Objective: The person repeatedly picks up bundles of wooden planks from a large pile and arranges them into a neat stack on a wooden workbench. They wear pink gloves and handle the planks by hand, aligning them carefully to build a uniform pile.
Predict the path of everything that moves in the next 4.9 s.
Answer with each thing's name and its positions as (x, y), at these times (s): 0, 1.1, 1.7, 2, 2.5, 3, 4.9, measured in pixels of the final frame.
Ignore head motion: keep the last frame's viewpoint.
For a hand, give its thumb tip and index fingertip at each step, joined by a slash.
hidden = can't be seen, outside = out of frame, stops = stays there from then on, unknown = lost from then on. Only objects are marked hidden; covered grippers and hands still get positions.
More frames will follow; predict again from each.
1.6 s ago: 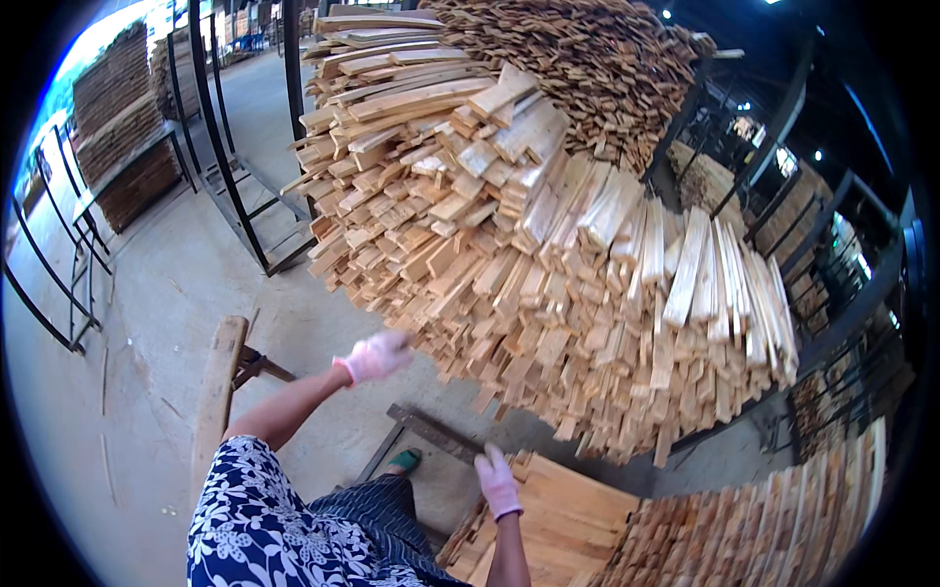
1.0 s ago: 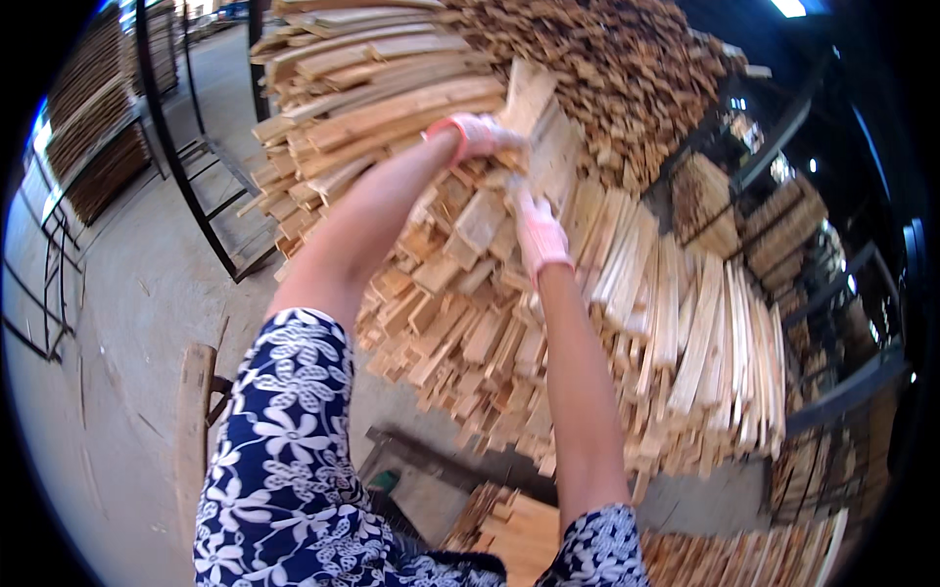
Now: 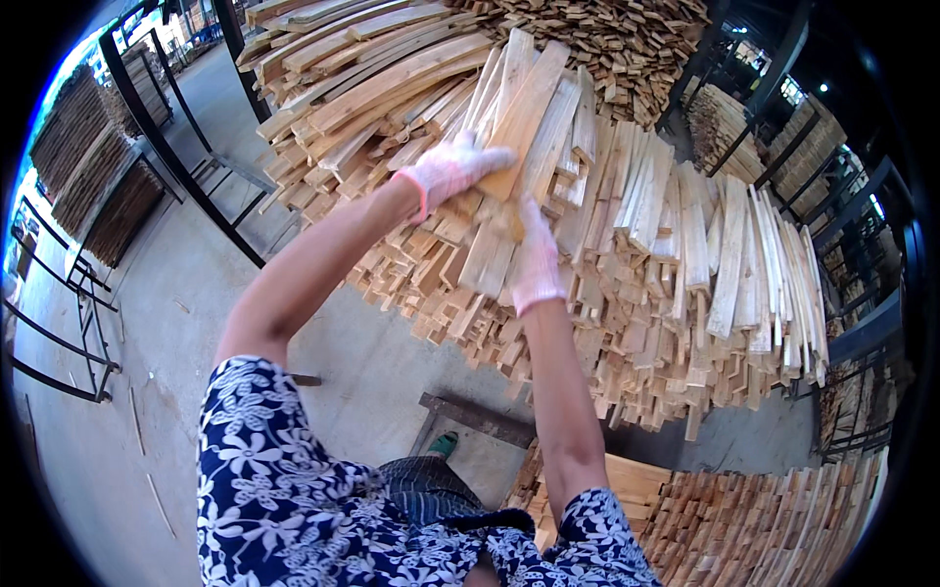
bundle of wooden planks: (521, 147) (510, 244) (613, 357) (626, 471) (600, 538) (581, 520) (585, 521)
thin wooden plank: hidden hidden hidden (636, 315) (621, 453) (592, 451) (592, 451)
left hand: (519, 154)/(484, 147) (503, 272)/(449, 208) (581, 395)/(572, 279) (605, 502)/(633, 402) (605, 534)/(619, 502) (574, 516)/(587, 489) (496, 543)/(524, 534)
right hand: (524, 191)/(502, 192) (561, 260)/(541, 243) (620, 373)/(617, 345) (639, 481)/(632, 459) (609, 559)/(610, 539) (583, 530)/(588, 541) outside

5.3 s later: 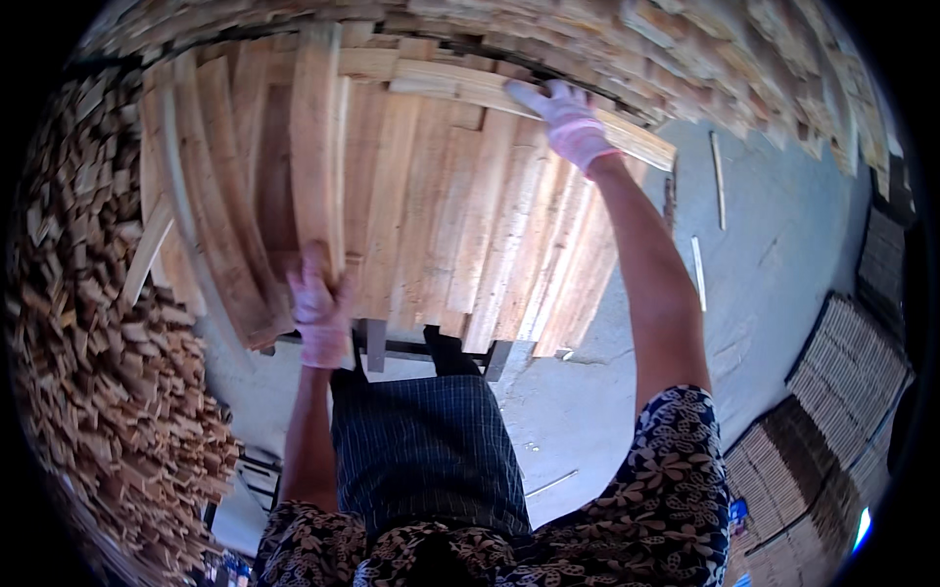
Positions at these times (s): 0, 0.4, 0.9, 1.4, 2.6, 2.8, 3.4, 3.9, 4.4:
bundle of wooden planks: (220, 191) (220, 191) (220, 191) (220, 191) (220, 191) (220, 191) (238, 175) (247, 196) (429, 206)
pale flat wooden plank: (543, 106) (546, 107) (516, 116) (514, 108) stops
small bunch of wooden slats: (319, 176) (331, 176) (333, 268) (452, 342) (463, 309) (471, 305) (520, 314) stops
thin wooden plank: (147, 252) (147, 252) (147, 252) (147, 252) (147, 252) (147, 252) (174, 250) (220, 208) hidden
left hand: (348, 276)/(314, 245) (342, 239)/(302, 207) (386, 295)/(357, 267) (452, 335)/(461, 330) (350, 360)/(348, 337) (172, 292)/(146, 265) (180, 294)/(175, 271) (246, 244)/(252, 218) (407, 266)/(376, 221)
right hand: (561, 117)/(513, 87) (561, 116)/(517, 85) (540, 122)/(492, 98) (530, 243)/(521, 209) (491, 319)/(463, 308) (472, 318)/(457, 294) (240, 226)/(297, 179) (264, 232)/(286, 208) (449, 255)/(475, 232)

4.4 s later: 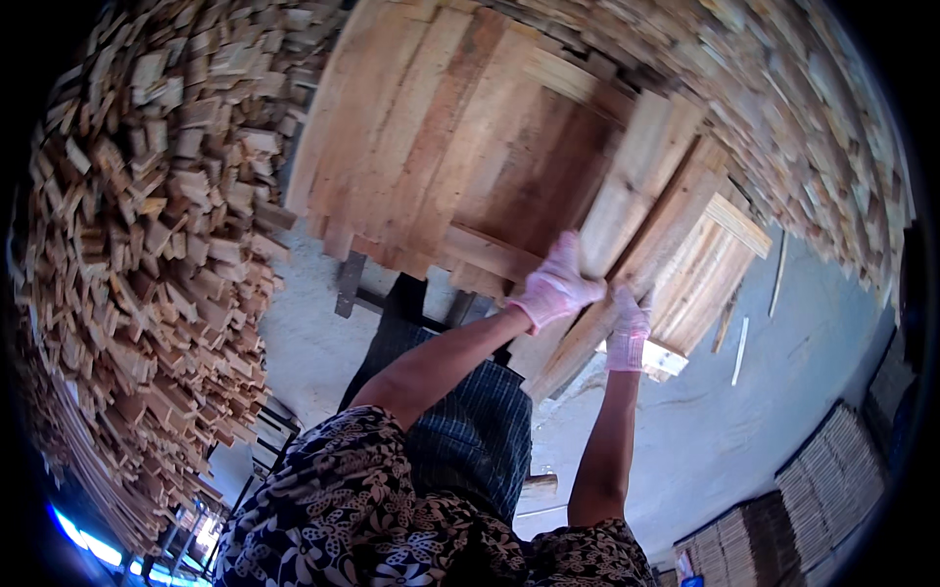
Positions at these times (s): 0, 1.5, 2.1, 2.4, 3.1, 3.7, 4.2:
bundle of wooden planks: (624, 242) (615, 243) (629, 260) (627, 242) (586, 213) (585, 223) hidden
left hand: (601, 285)/(575, 237) (502, 235)/(497, 191) (566, 239)/(574, 199) (543, 209)/(552, 185) (328, 124)/(313, 129) (346, 155)/(318, 141) (79, 359)/(62, 370)
right hand: (618, 284)/(634, 271) (588, 189)/(623, 167) (605, 255)/(663, 252) (597, 250)/(659, 241) (555, 198)/(623, 187) (601, 202)/(615, 187) unknown

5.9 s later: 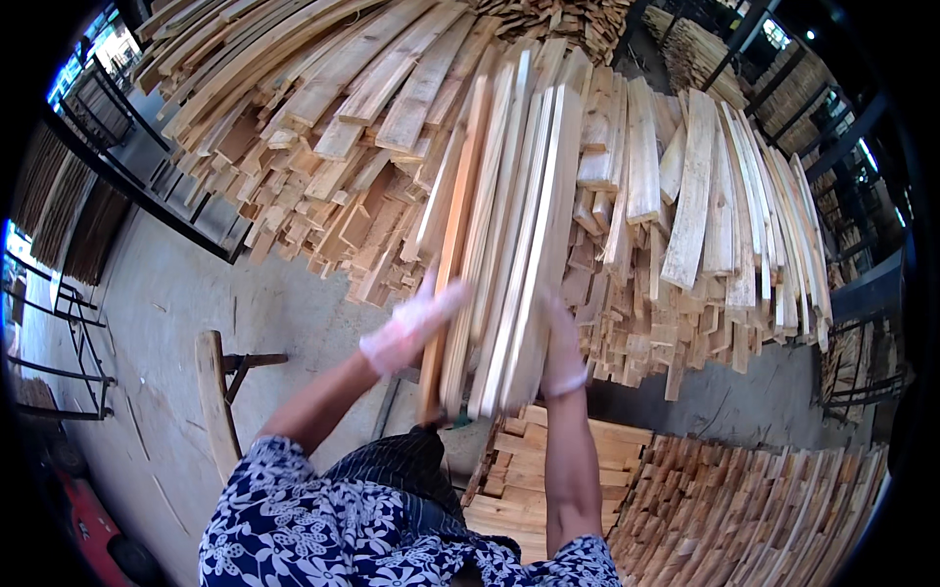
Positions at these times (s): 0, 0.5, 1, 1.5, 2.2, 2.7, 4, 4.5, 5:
bundle of pale wooden planks: (502, 235) (489, 370) (526, 574) outside outside outside outside outside outside
small bunch of knotty wooden slats: hidden hidden hidden (495, 566) (523, 546) (522, 549) (516, 530) stops
left hand: (457, 320)/(452, 273) (430, 294)/(445, 289) (527, 565)/(546, 542) (498, 571)/(512, 553) (522, 548)/(547, 532) (513, 556)/(542, 544) (518, 537)/(540, 527) stops
right hand: (550, 299)/(527, 284) (509, 396)/(520, 351) (501, 581)/(504, 570) outside outside (488, 571)/(502, 585) (488, 586)/outside (526, 561)/(537, 569) (511, 575)/(524, 583)

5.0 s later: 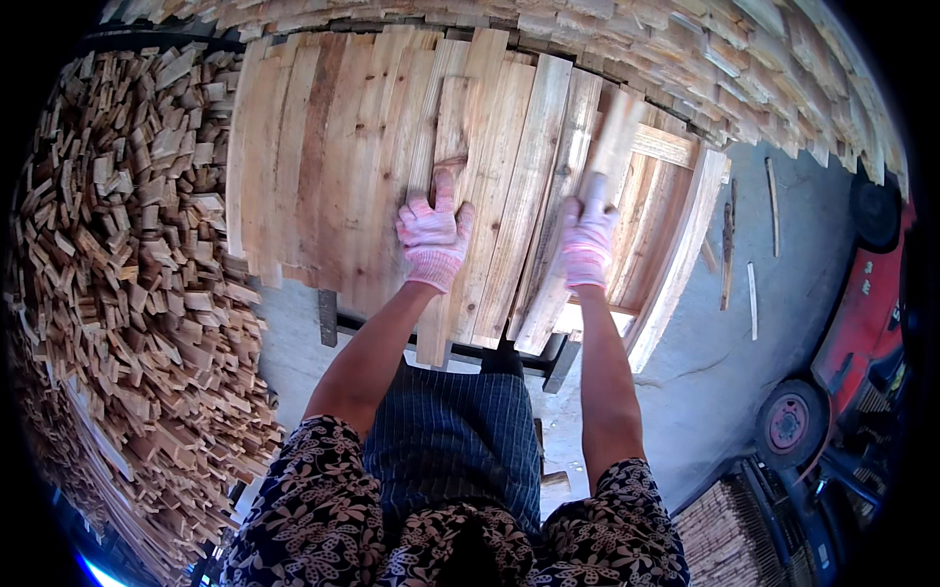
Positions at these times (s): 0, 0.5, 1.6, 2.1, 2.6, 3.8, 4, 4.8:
small bunch of knotty wooden slats: (444, 213) (447, 216) (393, 235) (394, 221) (371, 285) (340, 285) (326, 301) (373, 358)
pale flat wooden plank: (683, 257) (683, 257) (683, 257) (684, 255) (406, 172) (311, 54) (316, 83) (281, 84)
left hand: (466, 210)/(440, 172) (469, 211)/(441, 176) (419, 212)/(376, 171) (407, 216)/(379, 174) (347, 263)/(367, 254) (323, 260)/(333, 264) (308, 282)/(317, 278) (367, 351)/(382, 336)
right hand: (571, 202)/(599, 176) (606, 218)/(634, 188) (612, 216)/(630, 196) (667, 253)/(704, 238) (486, 215)/(469, 156) (382, 46)/(356, 32) (359, 100)/(336, 71) (443, 411)/(430, 351)

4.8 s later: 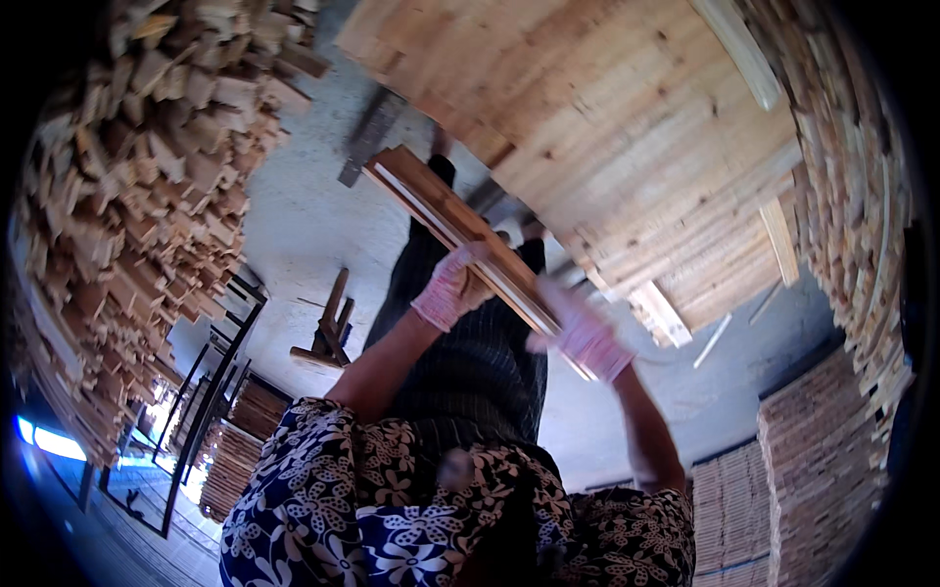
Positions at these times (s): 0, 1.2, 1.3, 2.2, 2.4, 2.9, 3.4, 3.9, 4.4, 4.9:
bundle of mixed wooden planks: hidden hidden hidden (75, 434) (76, 410) (69, 400) (73, 397) (97, 431) (108, 393) (115, 369)
small bunch of knotty wooden slats: (477, 257) (411, 123) stops
left hand: (475, 248)/(492, 235) (395, 303)/(389, 279) (394, 315)/(388, 294) (119, 455)/(126, 440) (106, 456)/(110, 438) (85, 430)/(86, 416) (69, 412)/(80, 399) (102, 442)/(113, 419) (121, 417)/(118, 379) (164, 378)/(160, 347)
right hand: (532, 341)/(542, 277) (649, 103)/(664, 84) (658, 123)/(676, 96) (81, 415)/(76, 385) (85, 392)/(92, 364) (88, 388)/(79, 338) (91, 377)/(80, 331) (117, 419)/(101, 375) (115, 367)/(119, 338) (159, 393)/(128, 316)

